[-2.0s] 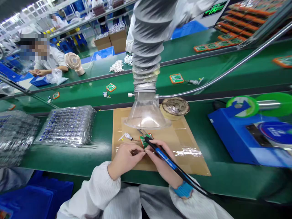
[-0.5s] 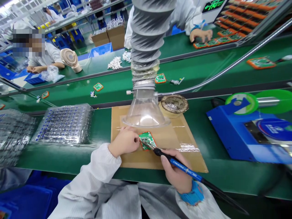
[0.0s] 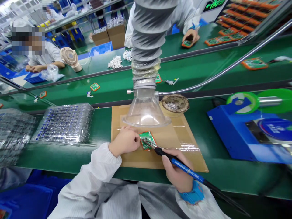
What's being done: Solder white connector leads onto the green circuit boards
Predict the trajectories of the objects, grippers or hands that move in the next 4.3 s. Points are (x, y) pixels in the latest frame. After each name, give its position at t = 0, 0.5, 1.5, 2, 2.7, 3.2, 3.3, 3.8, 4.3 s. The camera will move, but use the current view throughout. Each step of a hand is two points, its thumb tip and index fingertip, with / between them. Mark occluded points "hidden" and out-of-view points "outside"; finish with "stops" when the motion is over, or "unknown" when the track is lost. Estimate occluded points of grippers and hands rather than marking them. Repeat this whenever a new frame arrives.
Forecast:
blue and black soldering iron: (179, 163) (177, 166) (208, 155) (209, 138) (205, 153) (202, 150) (202, 150) (199, 147) (196, 150)
orange-edged green circuit board with white connector: (147, 140) (148, 140) (148, 140) (143, 143) (105, 87) (96, 85) stops
orange-edged green circuit board with white connector: (158, 78) (158, 78) (158, 78) (158, 78) (158, 78) (158, 78) (158, 78) (120, 113) (118, 139)
left hand: (137, 140)/(136, 146) (137, 140)/(136, 145) (137, 141)/(135, 145) (133, 142)/(131, 145) (109, 94)/(108, 91) unknown
right hand: (162, 154)/(162, 152) (161, 155)/(161, 154) (191, 144)/(191, 142) (195, 126)/(197, 120) (194, 144)/(193, 138) unknown

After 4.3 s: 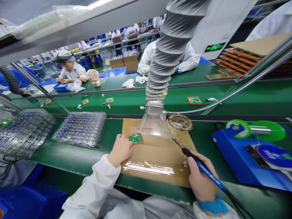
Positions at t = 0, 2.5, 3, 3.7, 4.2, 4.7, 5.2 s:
blue and black soldering iron: (202, 165) (161, 163) (169, 166) (179, 164) (182, 168) stops
orange-edged green circuit board with white connector: (136, 139) (139, 152) (151, 144) stops
left hand: (133, 147)/(130, 149) (79, 136)/(78, 138) (151, 156)/(148, 159) (144, 150)/(144, 154) stops
right hand: (187, 155)/(189, 153) (149, 158)/(153, 149) (153, 158)/(157, 152) (164, 154)/(166, 150) (168, 161)/(167, 159) stops

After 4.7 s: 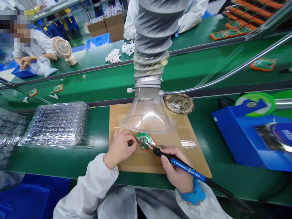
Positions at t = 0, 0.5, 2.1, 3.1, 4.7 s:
blue and black soldering iron: (177, 162) (177, 162) (209, 157) (202, 151) (151, 155)
orange-edged green circuit board with white connector: (145, 141) (146, 142) (121, 130) (54, 100) (54, 100)
orange-edged green circuit board with white connector: (162, 79) (162, 79) (162, 79) (118, 107) (139, 146)
left hand: (135, 142)/(135, 147) (135, 143)/(135, 147) (113, 121)/(110, 124) (112, 111)/(115, 109) (34, 136)/(36, 137)
right hand: (161, 155)/(161, 153) (161, 154)/(161, 153) (196, 147)/(196, 140) (194, 146)/(190, 141) (143, 156)/(142, 143)

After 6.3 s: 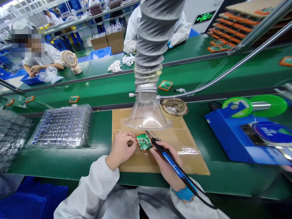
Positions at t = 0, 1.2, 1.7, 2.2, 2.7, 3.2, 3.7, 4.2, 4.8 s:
blue and black soldering iron: (168, 159) (173, 162) (174, 164) (173, 165) (214, 153) (210, 160) (208, 160) (204, 157) (181, 157)
orange-edged green circuit board with white connector: (144, 142) (143, 139) (143, 139) (143, 139) (144, 140) (139, 141) (109, 82) (74, 91) (74, 91)
orange-edged green circuit board with white connector: (165, 85) (165, 85) (165, 85) (165, 85) (165, 85) (165, 85) (165, 85) (128, 92) (139, 135)
left hand: (135, 143)/(136, 147) (134, 142)/(135, 147) (134, 142)/(135, 146) (134, 142)/(135, 146) (134, 142)/(134, 147) (128, 138)/(127, 141) (111, 94)/(111, 90) (127, 103)/(130, 101) (126, 150)/(135, 151)
right hand: (152, 150)/(155, 143) (157, 154)/(158, 153) (158, 155)/(159, 154) (158, 156)/(159, 155) (199, 142)/(200, 138) (194, 146)/(197, 139) (192, 151)/(194, 146) (193, 151)/(194, 146) (169, 149)/(171, 142)

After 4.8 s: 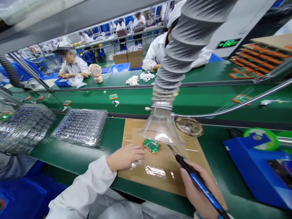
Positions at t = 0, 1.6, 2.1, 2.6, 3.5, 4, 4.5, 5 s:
blue and black soldering iron: (194, 178) (169, 169) (171, 178) (169, 175) (186, 186) (170, 173) (168, 174) (187, 186)
orange-edged green circuit board with white connector: (152, 145) (154, 155) (156, 156) (155, 154) (155, 154) (156, 152) (156, 152) (156, 154)
left hand: (135, 159)/(144, 162) (66, 121)/(66, 122) (152, 168)/(148, 169) (151, 166)/(148, 170) (144, 155)/(144, 158) (150, 163)/(149, 166) (148, 160)/(147, 163) (144, 156)/(144, 159)
right hand: (181, 167)/(184, 160) (160, 161)/(159, 152) (156, 169)/(159, 161) (153, 165)/(157, 160) (170, 173)/(170, 169) (154, 162)/(159, 157) (154, 163)/(157, 158) (172, 174)/(171, 171)

